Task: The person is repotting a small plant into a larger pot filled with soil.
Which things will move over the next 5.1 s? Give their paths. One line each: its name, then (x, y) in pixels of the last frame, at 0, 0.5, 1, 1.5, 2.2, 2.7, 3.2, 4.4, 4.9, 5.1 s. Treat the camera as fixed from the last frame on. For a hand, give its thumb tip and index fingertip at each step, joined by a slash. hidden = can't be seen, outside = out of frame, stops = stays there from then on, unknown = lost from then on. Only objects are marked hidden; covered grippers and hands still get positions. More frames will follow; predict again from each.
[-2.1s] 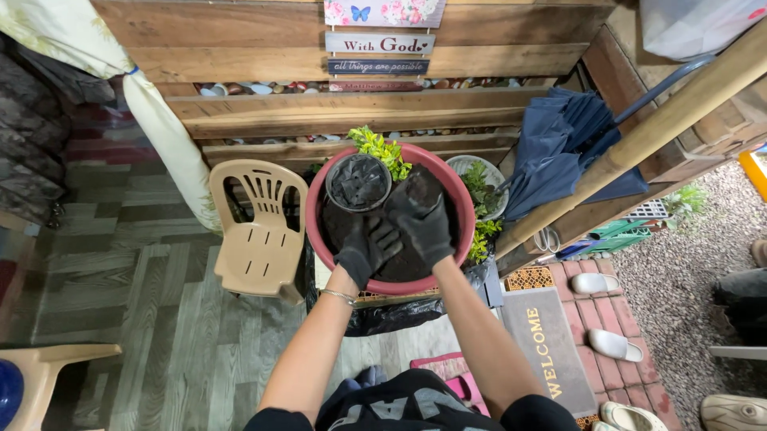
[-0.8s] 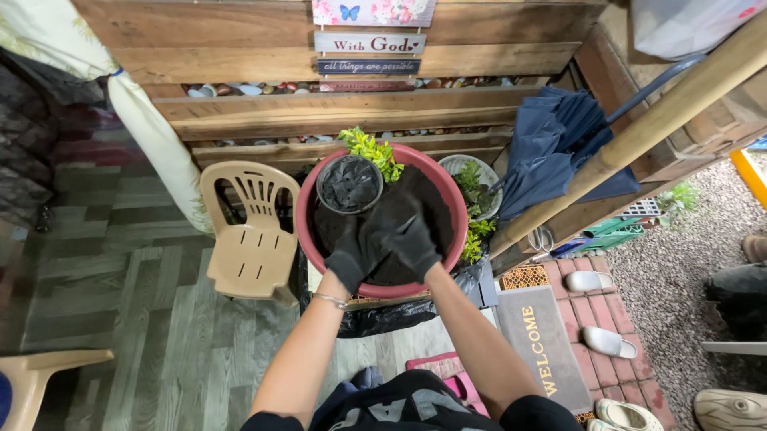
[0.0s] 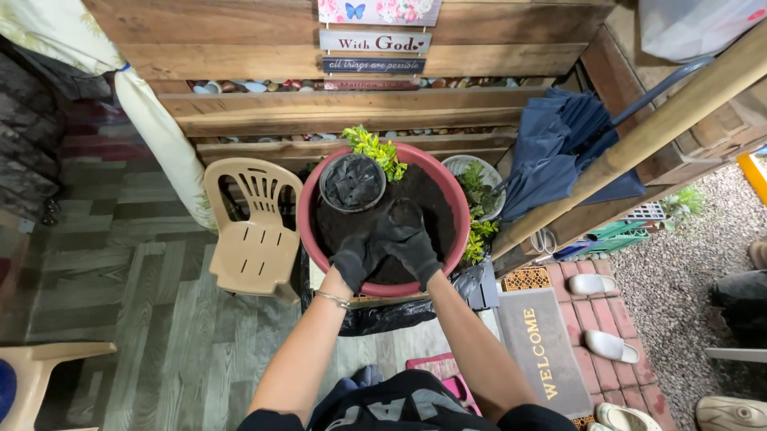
small black nursery pot: (404, 218) (382, 231) (375, 224) (377, 222) (376, 221) (376, 221) (378, 223) (394, 220) (389, 222) (403, 210)
left hand: (369, 223)/(382, 218) (361, 211)/(383, 211) (351, 213)/(373, 211) (354, 212)/(371, 208) (354, 212)/(371, 208) (354, 211)/(372, 209) (354, 212)/(373, 210) (367, 213)/(384, 214) (353, 211)/(383, 212) (351, 210)/(379, 211)
right hand: (380, 247)/(392, 214) (378, 251)/(387, 214) (401, 273)/(396, 248) (399, 211)/(395, 199) (404, 210)/(392, 203) (400, 260)/(400, 245) (387, 220)/(379, 194) (377, 241)/(397, 201) (379, 239)/(395, 199) (385, 228)/(401, 197)

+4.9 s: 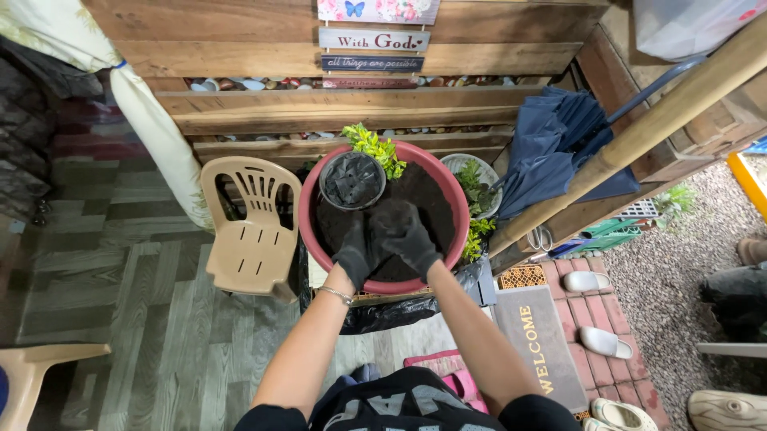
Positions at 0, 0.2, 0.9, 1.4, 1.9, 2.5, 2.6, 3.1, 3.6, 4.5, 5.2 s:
small black nursery pot: (393, 221) (407, 210) (384, 223) (387, 222) (386, 223) (391, 223) (391, 222) (396, 223) (397, 227) (399, 223) (392, 220)
left hand: (357, 210)/(386, 212) (355, 210)/(383, 210) (362, 210)/(375, 211) (387, 221)/(385, 211) (375, 216)/(373, 204) (400, 235)/(379, 204) (401, 236)/(380, 204) (398, 234)/(380, 204) (396, 221)/(385, 215) (384, 218)/(385, 209) (380, 214)/(379, 207)
right hand: (383, 239)/(399, 199) (389, 228)/(405, 197) (378, 244)/(397, 200) (398, 224)/(392, 209) (416, 214)/(419, 202) (415, 223)/(412, 213) (408, 219)/(403, 200) (413, 222)/(408, 213) (405, 234)/(411, 239) (423, 217)/(423, 214) (385, 168)/(383, 161)

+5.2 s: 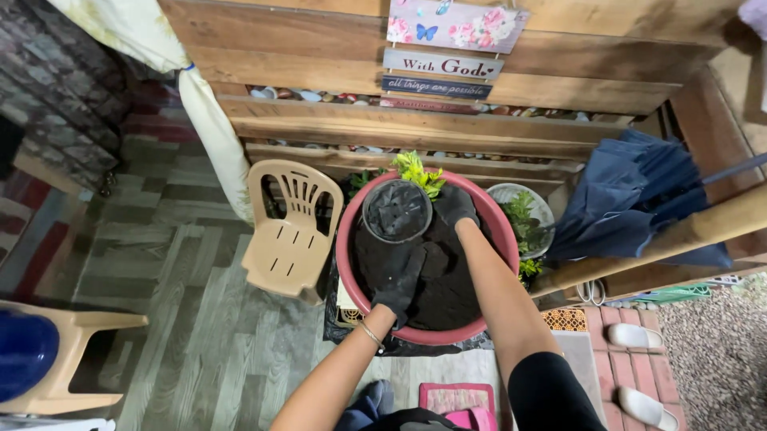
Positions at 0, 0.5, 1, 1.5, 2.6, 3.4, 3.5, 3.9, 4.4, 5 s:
small black nursery pot: (431, 260) (428, 262) (433, 268) (434, 269) (434, 271) (432, 270) (434, 271) (432, 275) stops
yellow-green leafy plant cutting: (425, 181) (473, 193) (466, 245) (448, 254) (446, 259) (442, 253) (446, 253) (449, 257) (444, 257) (440, 253)
right hand: (429, 195)/(428, 187) (468, 209)/(470, 201) (459, 249)/(458, 237) (442, 257)/(450, 245) (445, 285)/(455, 249) (444, 267)/(451, 250) (448, 264)/(449, 251) (442, 264)/(438, 263) (439, 261)/(440, 255) (443, 249)/(438, 243)

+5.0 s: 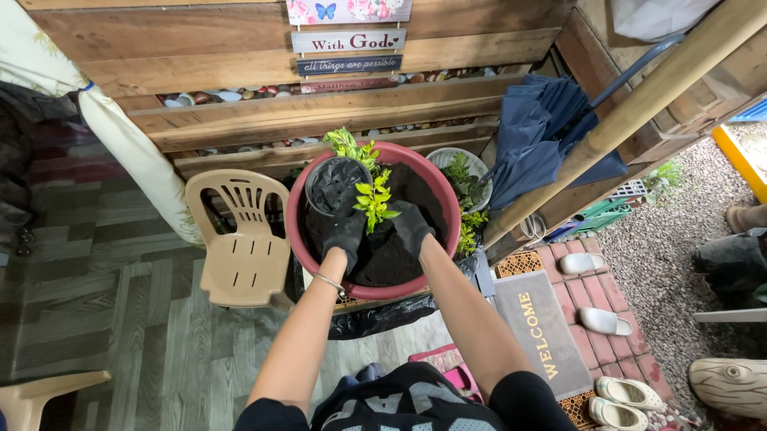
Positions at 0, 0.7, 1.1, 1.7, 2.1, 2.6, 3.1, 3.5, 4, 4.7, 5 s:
yellow-green leafy plant cutting: (375, 201) (374, 208) (369, 207) (366, 205) (373, 198) (371, 202) (374, 201) (376, 203) (368, 216) (376, 215) (377, 215)
left hand: (362, 207)/(359, 196) (366, 215)/(367, 207) (360, 217)/(366, 216) (366, 238)/(360, 215) (369, 230)/(366, 214) (362, 221)/(362, 216) (365, 217)/(363, 207) (364, 217)/(361, 206) (363, 216)/(362, 205) (361, 225)/(360, 210) (361, 222)/(360, 212)
right hand: (387, 208)/(381, 204) (389, 214)/(382, 211) (387, 216)/(381, 210) (386, 227)/(383, 208) (381, 229)/(376, 214) (381, 224)/(373, 215) (385, 219)/(379, 223) (382, 218)/(375, 213) (379, 219)/(375, 212) (379, 225)/(373, 215) (378, 225)/(371, 218)

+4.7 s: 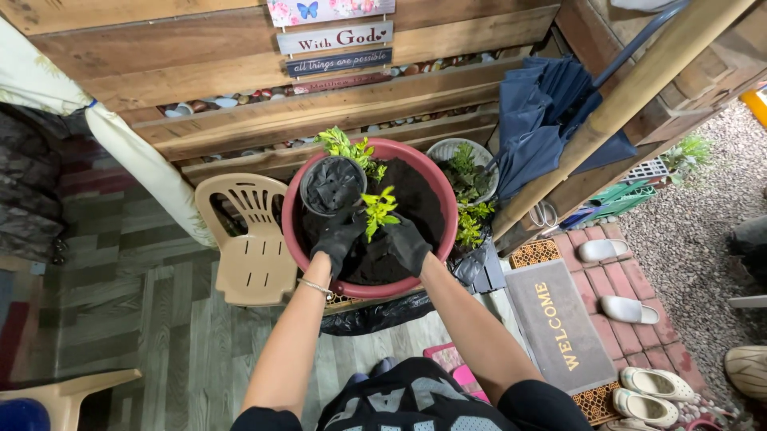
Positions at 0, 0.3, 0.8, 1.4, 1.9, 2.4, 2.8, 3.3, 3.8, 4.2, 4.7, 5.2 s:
yellow-green leafy plant cutting: (379, 211) (381, 211) (366, 207) (369, 203) (363, 201) (380, 210) (373, 219) (367, 210) (360, 198) (366, 203) (374, 204) (367, 195)
left hand: (364, 221)/(363, 206) (365, 219)/(364, 208) (355, 227)/(357, 206) (361, 225)/(360, 213) (351, 218)/(352, 207) (365, 215)/(360, 206) (365, 218)/(366, 208) (355, 211)/(355, 196) (359, 229)/(355, 209) (356, 228)/(361, 216) (359, 224)/(360, 217) (350, 217)/(347, 206)

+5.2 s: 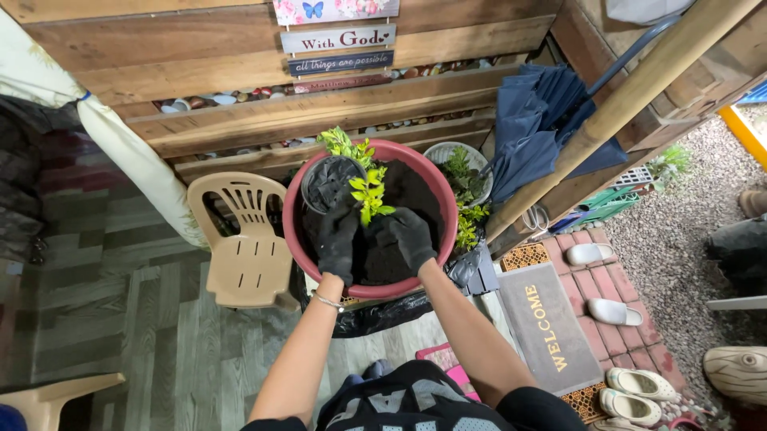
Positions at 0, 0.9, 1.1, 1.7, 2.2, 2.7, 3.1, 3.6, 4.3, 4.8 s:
small black nursery pot: (374, 231) (374, 232) (366, 233) (366, 232) (370, 231) (387, 215) (386, 224) (392, 231) (393, 217) (382, 232)
yellow-green leafy plant cutting: (370, 196) (369, 196) (358, 206) (363, 203) (364, 200) (390, 177) (386, 185) (399, 197) (394, 176) (380, 199)
left hand: (355, 218)/(351, 207) (367, 222)/(358, 206) (388, 227)/(369, 204) (379, 221)/(363, 199) (375, 220)/(359, 195) (345, 212)/(347, 202) (349, 208)/(379, 204) (350, 210)/(379, 207) (348, 212)/(374, 208) (361, 213)/(370, 202)
right hand: (389, 224)/(387, 211) (390, 222)/(387, 217) (396, 225)/(388, 219) (401, 226)/(391, 219) (383, 232)/(384, 212) (371, 229)/(376, 210) (378, 233)/(391, 200) (382, 240)/(392, 207) (381, 232)/(396, 201) (371, 244)/(379, 224)

